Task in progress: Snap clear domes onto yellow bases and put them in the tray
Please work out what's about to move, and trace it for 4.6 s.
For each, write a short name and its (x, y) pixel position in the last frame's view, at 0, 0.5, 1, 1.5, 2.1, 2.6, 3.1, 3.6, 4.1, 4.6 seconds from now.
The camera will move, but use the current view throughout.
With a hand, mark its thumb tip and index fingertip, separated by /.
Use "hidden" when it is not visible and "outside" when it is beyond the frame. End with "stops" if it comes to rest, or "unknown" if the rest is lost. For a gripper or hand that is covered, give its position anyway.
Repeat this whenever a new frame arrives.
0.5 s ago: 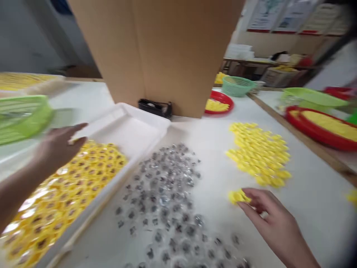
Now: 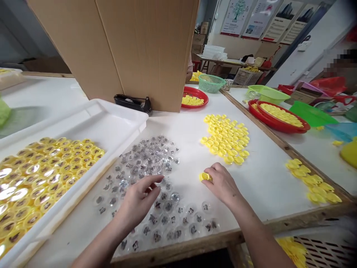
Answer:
yellow plastic base: (207, 176) (151, 178) (147, 175) (160, 184) (160, 187) (149, 178) (140, 171) (149, 179) (147, 175) (148, 176)
clear printed dome: hidden hidden hidden hidden hidden hidden hidden (178, 181) (186, 180) (186, 180)
left hand: (162, 188)/(164, 179) (153, 175)/(155, 172) (143, 168)/(149, 167) (151, 173)/(160, 173) (147, 170)/(163, 158) (149, 171)/(155, 167) (135, 165)/(142, 163) (148, 173)/(153, 171) (144, 172)/(149, 168) (146, 173)/(149, 170)
right hand: (206, 179)/(204, 175) (170, 187)/(168, 180) (172, 188)/(167, 189) (164, 188)/(159, 181) (158, 192)/(160, 184) (164, 177)/(162, 169) (171, 187)/(168, 189) (179, 181)/(175, 179) (186, 182)/(182, 178) (187, 181)/(183, 177)

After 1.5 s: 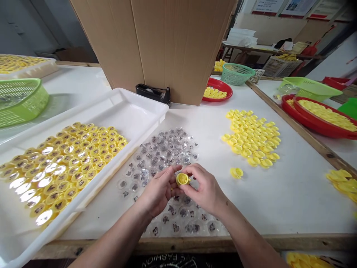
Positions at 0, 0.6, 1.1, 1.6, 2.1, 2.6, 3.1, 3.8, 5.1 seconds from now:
yellow plastic base: (182, 179) (184, 181) (172, 171) (161, 163) (171, 172) (168, 167) (170, 169) (180, 178) (183, 179)
clear printed dome: hidden hidden hidden hidden (198, 178) (205, 177) (206, 177) (182, 179) (183, 178)
left hand: (173, 166)/(181, 167) (175, 163)/(189, 152) (173, 165)/(177, 161) (157, 156)/(163, 155) (170, 166)/(174, 164) (166, 164)/(170, 161) (168, 165)/(171, 163) (181, 175)/(184, 174) (184, 181)/(185, 171)
right hand: (186, 183)/(182, 175) (180, 186)/(183, 178) (187, 172)/(186, 164) (190, 182)/(187, 184) (199, 177)/(195, 175) (205, 179)/(201, 174) (207, 179)/(203, 173) (186, 183)/(179, 174) (188, 182)/(182, 175)

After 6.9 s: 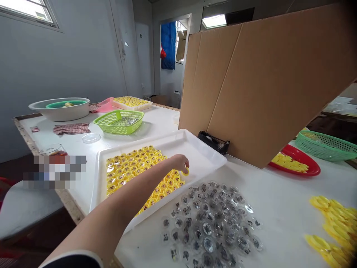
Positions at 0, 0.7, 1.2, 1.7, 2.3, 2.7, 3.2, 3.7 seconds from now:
left hand: (189, 171)/(188, 168) (196, 178)/(194, 178) (226, 208)/(226, 200) outside (243, 258)/(250, 258) outside outside outside

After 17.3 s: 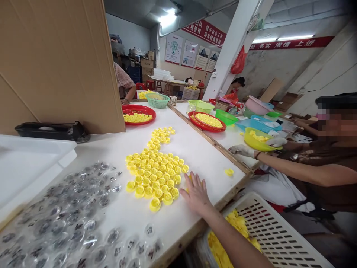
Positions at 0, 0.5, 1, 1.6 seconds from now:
yellow plastic base: (229, 173) (210, 180) (185, 189) (92, 237)
right hand: (180, 189)/(184, 175) (217, 170)/(219, 164) (193, 190)/(184, 183) (192, 168)/(192, 166)

